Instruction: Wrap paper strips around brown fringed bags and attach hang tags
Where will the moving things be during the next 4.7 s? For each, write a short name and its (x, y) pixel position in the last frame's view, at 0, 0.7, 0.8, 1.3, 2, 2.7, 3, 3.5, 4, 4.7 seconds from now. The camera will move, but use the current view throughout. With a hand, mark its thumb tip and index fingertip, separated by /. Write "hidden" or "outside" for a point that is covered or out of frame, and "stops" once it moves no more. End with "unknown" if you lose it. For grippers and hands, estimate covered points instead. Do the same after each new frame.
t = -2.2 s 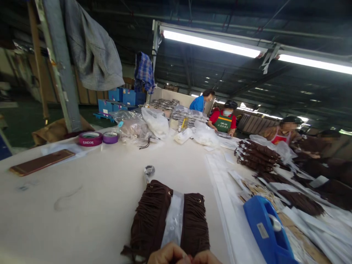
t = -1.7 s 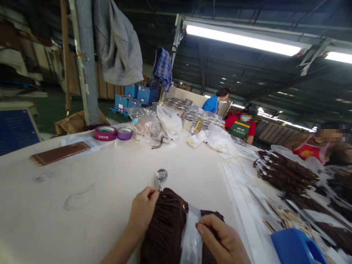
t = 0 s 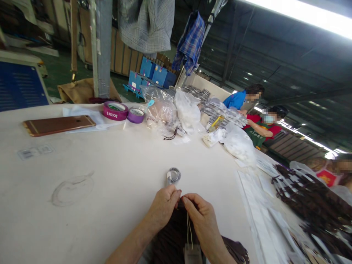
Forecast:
brown fringed bag with paper strip: (181, 248) (181, 246) (182, 249) (186, 252) (194, 244) (194, 245) (196, 247) (194, 249) (186, 253) (189, 260)
brown hang tag with string: (193, 254) (186, 232) (181, 223) (178, 229) (180, 227) (179, 229) (178, 230) (175, 231) (166, 228) (169, 230)
left hand: (181, 190)/(177, 202) (173, 189)/(170, 195) (175, 190)/(172, 197) (172, 189)/(171, 188) (176, 182)/(175, 183) (175, 184)/(175, 182) (174, 185)/(174, 183) (173, 187)/(174, 185) (171, 189)/(172, 192) (161, 208)/(162, 211)
right hand: (183, 197)/(178, 202) (183, 190)/(181, 193) (182, 191)/(180, 194) (180, 196)/(179, 203) (182, 198)/(182, 203) (178, 198)/(178, 204) (177, 199)/(177, 205) (171, 199)/(172, 208) (169, 203)/(167, 207) (169, 206)/(167, 211)

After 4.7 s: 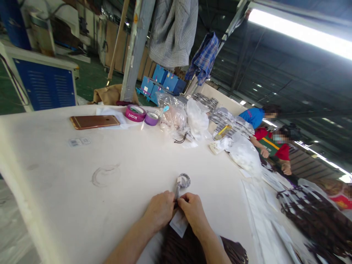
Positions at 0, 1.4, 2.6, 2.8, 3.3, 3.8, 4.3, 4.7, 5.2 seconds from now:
brown fringed bag with paper strip: (195, 251) (193, 248) (194, 248) (194, 248) (194, 250) (193, 255) (196, 261) stops
brown hang tag with string: (179, 221) (180, 224) (179, 225) (180, 225) (179, 226) (176, 226) (178, 222) (179, 221) (185, 229)

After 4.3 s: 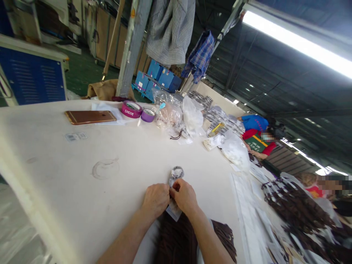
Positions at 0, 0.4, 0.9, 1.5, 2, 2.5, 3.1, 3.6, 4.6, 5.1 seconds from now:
brown hang tag with string: (174, 210) (175, 209) (181, 215) (180, 213) hidden hidden hidden hidden hidden hidden
left hand: (164, 190)/(165, 195) (165, 192)/(165, 195) (164, 190)/(165, 195) (166, 194)/(168, 189) (167, 190)/(168, 194) (166, 191)/(167, 194) (165, 190)/(165, 194) (161, 180)/(162, 189) (168, 186)/(173, 182) (169, 183)/(168, 185)
right hand: (172, 192)/(173, 190) (173, 191)/(173, 191) (177, 194)/(173, 192) (179, 193)/(172, 194) (175, 187)/(175, 191) (170, 184)/(173, 192) (174, 186)/(173, 192) (175, 185)/(173, 184) (174, 186)/(171, 188) (181, 185)/(177, 184)

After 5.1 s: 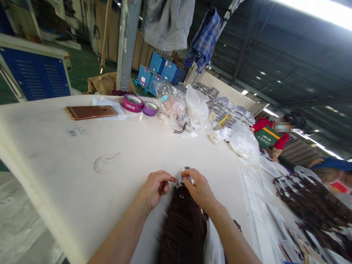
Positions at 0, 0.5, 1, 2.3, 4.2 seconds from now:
brown fringed bag with paper strip: (195, 233) (197, 233) (196, 236) (196, 236) (186, 225)
brown hang tag with string: hidden hidden (193, 189) (168, 198) hidden
left hand: (172, 178)/(171, 180) (169, 174)/(168, 177) (177, 179)/(171, 180) (177, 241)/(177, 217) (185, 173)/(177, 175)
right hand: (185, 180)/(181, 178) (191, 189)/(183, 183) (195, 190)/(193, 190) (169, 187)/(168, 194) (201, 213)/(200, 197)

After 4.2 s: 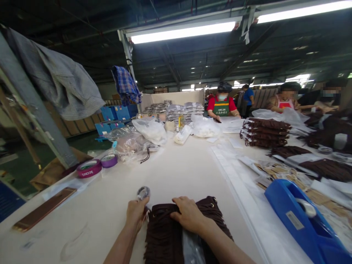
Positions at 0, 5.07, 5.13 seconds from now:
brown fringed bag with paper strip: (186, 235) outside outside
right hand: (172, 215)/(171, 203) (185, 236)/(177, 244) (185, 235)/(176, 242)

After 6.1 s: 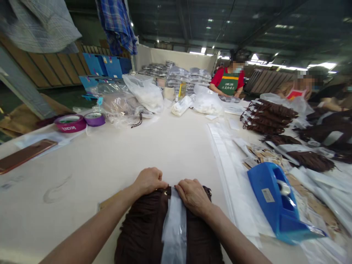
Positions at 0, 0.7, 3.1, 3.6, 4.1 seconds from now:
brown fringed bag with paper strip: (172, 229) (175, 231) hidden hidden (289, 103)
left hand: (166, 184)/(159, 186) (180, 215)/(179, 191) unknown
right hand: (176, 186)/(179, 192) (181, 185)/(181, 181) unknown

